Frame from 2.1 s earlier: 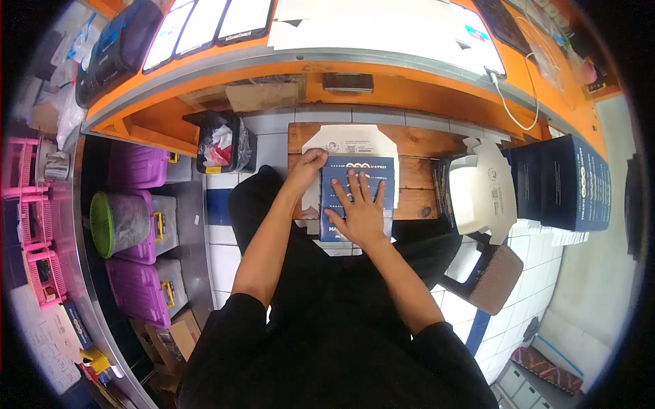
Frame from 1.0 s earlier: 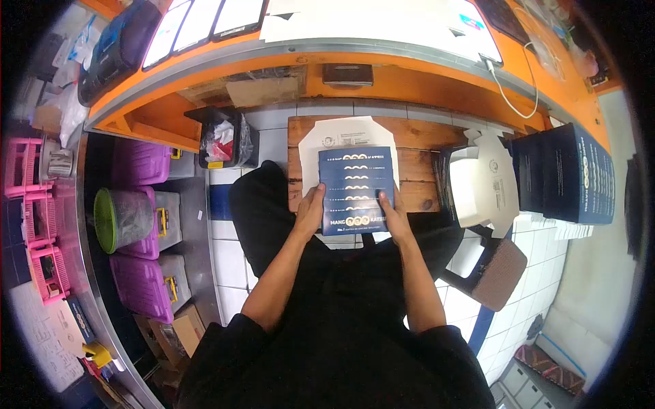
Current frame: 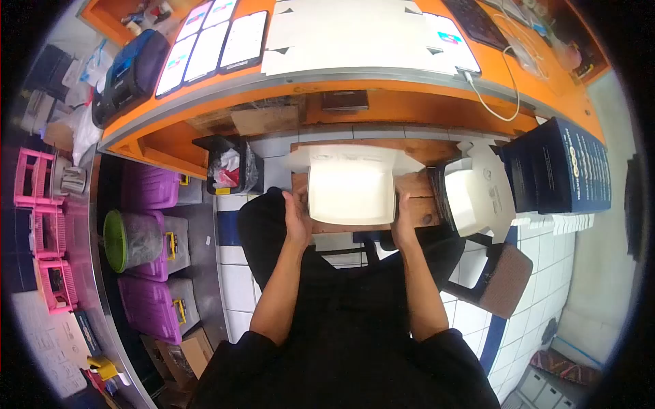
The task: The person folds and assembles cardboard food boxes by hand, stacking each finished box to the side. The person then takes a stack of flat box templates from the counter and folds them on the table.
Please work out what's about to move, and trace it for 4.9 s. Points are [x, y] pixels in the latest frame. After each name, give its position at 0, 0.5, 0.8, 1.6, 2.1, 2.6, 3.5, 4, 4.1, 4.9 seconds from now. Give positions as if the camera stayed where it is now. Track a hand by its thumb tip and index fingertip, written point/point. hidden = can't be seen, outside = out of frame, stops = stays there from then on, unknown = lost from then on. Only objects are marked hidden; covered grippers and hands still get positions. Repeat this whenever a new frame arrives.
stack of navy cardboard food boxes: [351, 187] [353, 184] [353, 184] [353, 184] [353, 184] [353, 184] [357, 216] [355, 203] [353, 205] hidden
nested navy cardboard food boxes: [476, 196] [477, 196] [483, 215] [413, 270] [353, 179] [350, 183] [351, 181] [350, 182] [349, 183] [356, 182]
left hand: [281, 192]/[312, 184] [274, 198]/[293, 191] [313, 227]/[313, 222] [365, 262]/[365, 232] [303, 164]/[304, 162] [302, 171]/[319, 172] [305, 169]/[312, 168] [325, 205]/[314, 180] [325, 206]/[313, 181] [319, 237]/[308, 217]
right hand: [407, 192]/[388, 181] [453, 231]/[458, 221] [460, 249]/[459, 233] [449, 269]/[441, 251] [408, 170]/[408, 152] [400, 168]/[390, 168] [396, 160]/[394, 166] [392, 201]/[392, 180] [389, 208]/[393, 181] [440, 205]/[445, 195]

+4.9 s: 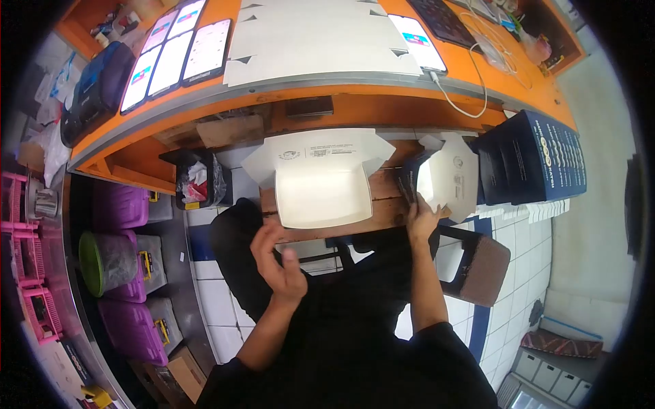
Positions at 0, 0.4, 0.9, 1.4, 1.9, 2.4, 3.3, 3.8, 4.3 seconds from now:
stack of navy cardboard food boxes: hidden hidden hidden hidden [325, 230] [325, 229] [326, 228] [326, 215] [323, 225]
nested navy cardboard food boxes: [440, 179] [417, 272] [375, 285] [337, 204] [314, 188] stops
left hand: [290, 248]/[278, 228] [375, 265]/[353, 224] [336, 283]/[334, 256] [275, 189]/[272, 180] [266, 185]/[278, 179] [265, 182]/[272, 173] [268, 182]/[276, 180] [296, 221]/[277, 197] [279, 257]/[270, 240]
right hand: [411, 204]/[415, 194] [398, 278]/[397, 265] [426, 280]/[421, 259] [416, 191]/[412, 168] [370, 169]/[363, 164] [367, 172]/[361, 161] [366, 157]/[362, 162] [365, 202]/[363, 184] [416, 219]/[415, 210]

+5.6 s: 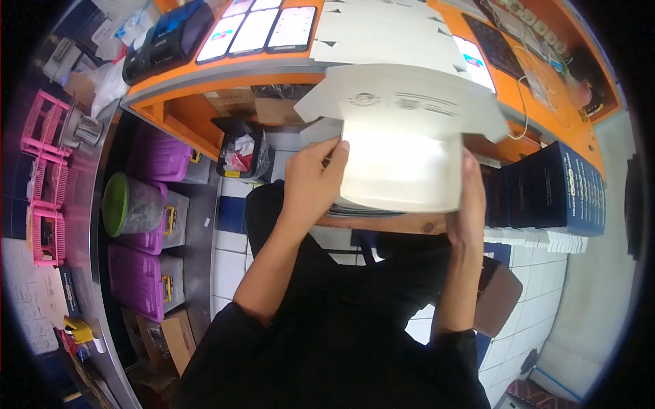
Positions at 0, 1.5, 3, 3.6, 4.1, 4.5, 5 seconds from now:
stack of navy cardboard food boxes: [363, 212] [370, 207] [374, 192] [375, 189] [371, 211] stops
nested navy cardboard food boxes: [399, 155] [370, 161] [370, 165] [372, 166] hidden hidden hidden
left hand: [346, 145]/[342, 139] [322, 153]/[329, 150] [346, 196]/[330, 172] [332, 207]/[321, 180] [345, 182]/[341, 192] [344, 182]/[342, 197] [320, 165]/[329, 172]
right hand: [468, 159]/[455, 147] [422, 157]/[416, 148] [418, 190]/[412, 172] [423, 199]/[413, 183] [389, 180]/[394, 176] [388, 177]/[396, 178] [419, 182]/[400, 178]

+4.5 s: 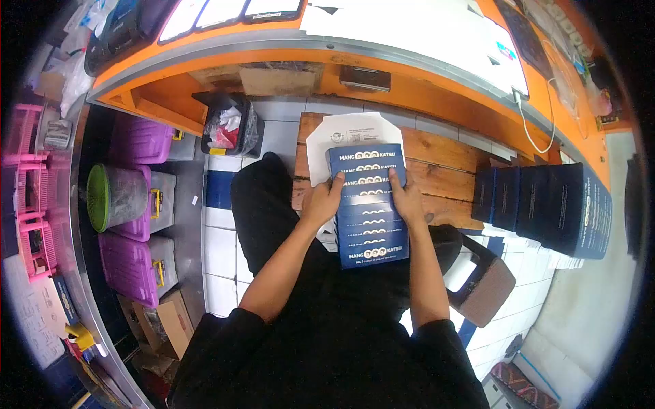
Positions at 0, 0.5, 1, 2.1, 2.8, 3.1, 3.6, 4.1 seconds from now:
stack of navy cardboard food boxes: [368, 202] [370, 197] [371, 196] [371, 196] [369, 197] [370, 200] [361, 204] [479, 260]
left hand: [341, 173]/[337, 185] [314, 151]/[323, 155] [329, 152]/[334, 160] [343, 140]/[342, 140] [349, 143]/[338, 145] [342, 178]/[345, 180] [334, 179]/[339, 186] [358, 186]/[378, 200]
right hand: [391, 170]/[399, 167] [425, 176]/[404, 167] [422, 175]/[397, 172] [404, 160]/[395, 166] [404, 160]/[398, 172] [409, 198]/[395, 193] [427, 198]/[412, 196] [476, 303]/[473, 297]

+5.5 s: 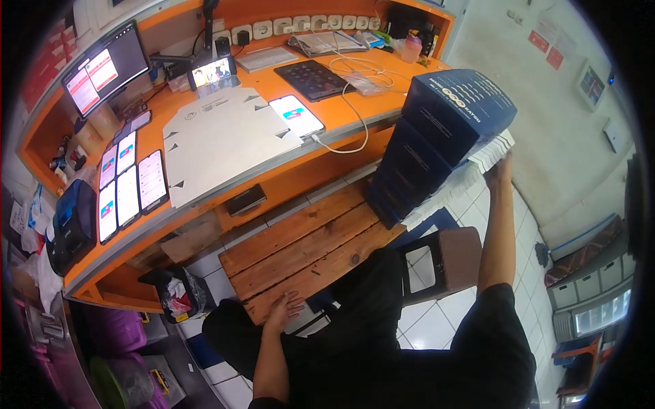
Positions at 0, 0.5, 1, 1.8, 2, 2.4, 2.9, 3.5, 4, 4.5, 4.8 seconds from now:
stack of flat white box templates: [223, 141] [223, 141] [223, 141] [223, 141] [223, 141] [223, 141] [223, 141] [220, 137] [218, 141] [223, 152] [227, 161]
left hand: [286, 291]/[298, 294] [212, 320]/[212, 337] [204, 351]/[190, 366] [196, 307]/[191, 318] [213, 311]/[210, 317] [220, 317]/[206, 317] stops
right hand: [508, 149]/[493, 146] [392, 269]/[405, 280] [426, 272]/[443, 272] [344, 217]/[368, 224] [321, 227]/[329, 240] [256, 182]/[247, 197] [250, 155]/[242, 184] [247, 159]/[244, 182] [243, 160]/[242, 186] [238, 174]/[235, 202] [238, 188]/[238, 206]

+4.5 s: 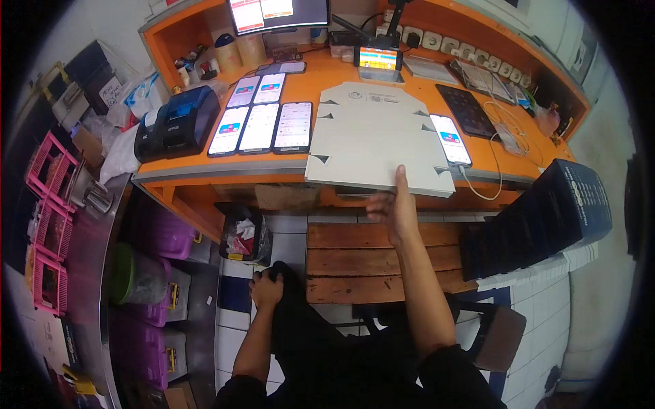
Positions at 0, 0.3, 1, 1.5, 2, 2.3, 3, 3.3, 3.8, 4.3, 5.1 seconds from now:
stack of flat white box templates: [374, 137] [373, 147] [401, 231] [399, 309] [385, 272] [385, 267] [386, 268] [384, 277] [392, 285] [388, 284] [370, 279]
left hand: [280, 276]/[267, 271] [279, 277]/[267, 272] [278, 278]/[267, 273] [349, 301]/[347, 278] [331, 277]/[328, 265] [336, 274]/[330, 260] [332, 275]/[327, 268] [332, 277]/[328, 268] [329, 280]/[326, 267] [329, 282]/[325, 268] [323, 274]/[313, 270]
right hand: [397, 168]/[378, 190] [392, 180]/[377, 194] [442, 297]/[441, 272] [463, 326]/[458, 309] [433, 284]/[427, 269] [428, 281]/[425, 267] [425, 283]/[428, 272] [456, 279]/[478, 262] [346, 295]/[348, 271] [486, 266]/[499, 258] [415, 262]/[418, 264]

